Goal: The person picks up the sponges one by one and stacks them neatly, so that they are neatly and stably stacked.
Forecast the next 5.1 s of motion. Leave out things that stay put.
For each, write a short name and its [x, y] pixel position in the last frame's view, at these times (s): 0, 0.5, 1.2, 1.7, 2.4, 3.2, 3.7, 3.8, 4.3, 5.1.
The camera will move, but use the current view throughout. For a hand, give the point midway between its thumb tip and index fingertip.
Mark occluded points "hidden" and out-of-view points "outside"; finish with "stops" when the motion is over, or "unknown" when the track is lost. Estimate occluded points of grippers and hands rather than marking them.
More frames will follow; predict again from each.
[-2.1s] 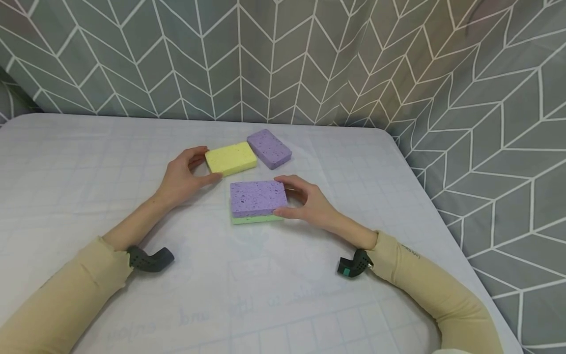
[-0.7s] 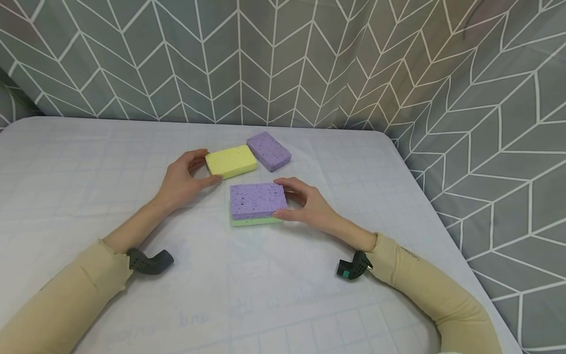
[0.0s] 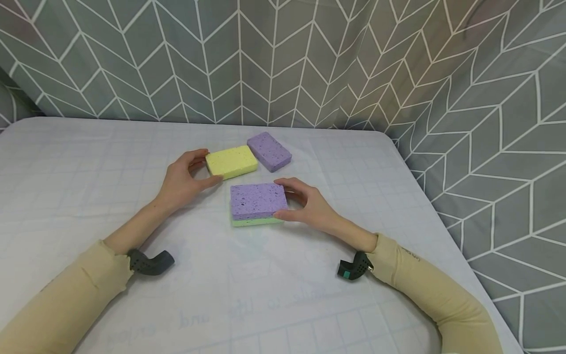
yellow sponge: [232, 161] [231, 161] [229, 160] [239, 162] [252, 174] [257, 187] stops
left hand: [209, 165] [209, 164] [207, 162] [214, 164] [226, 176] [231, 190] stops

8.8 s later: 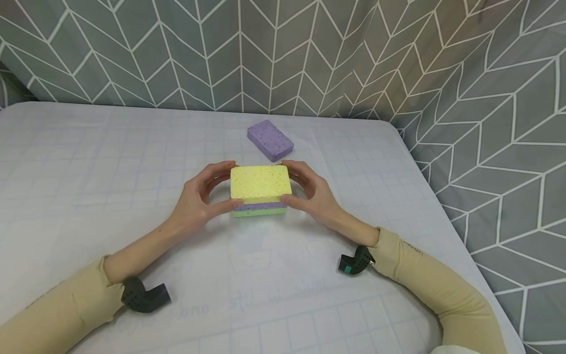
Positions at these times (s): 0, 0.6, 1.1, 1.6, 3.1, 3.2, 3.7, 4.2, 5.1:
right hand: [279, 180] [279, 181] [279, 180] [280, 179] [291, 157] [291, 156] [286, 145] [281, 143] [279, 146]

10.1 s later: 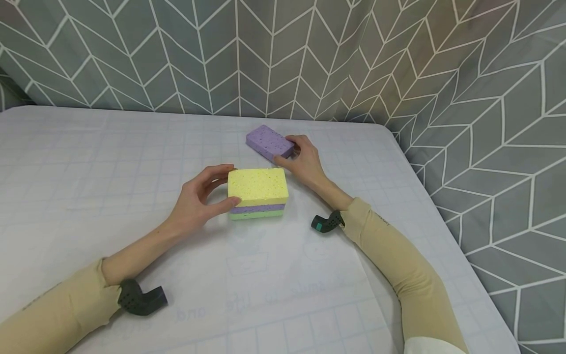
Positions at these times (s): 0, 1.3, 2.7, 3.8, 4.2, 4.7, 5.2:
purple sponge: [270, 144] [269, 142] [269, 141] [267, 147] [265, 151] [261, 173] [261, 176]
right hand: [279, 147] [282, 143] [286, 143] [285, 147] [283, 151] [282, 170] [279, 171]

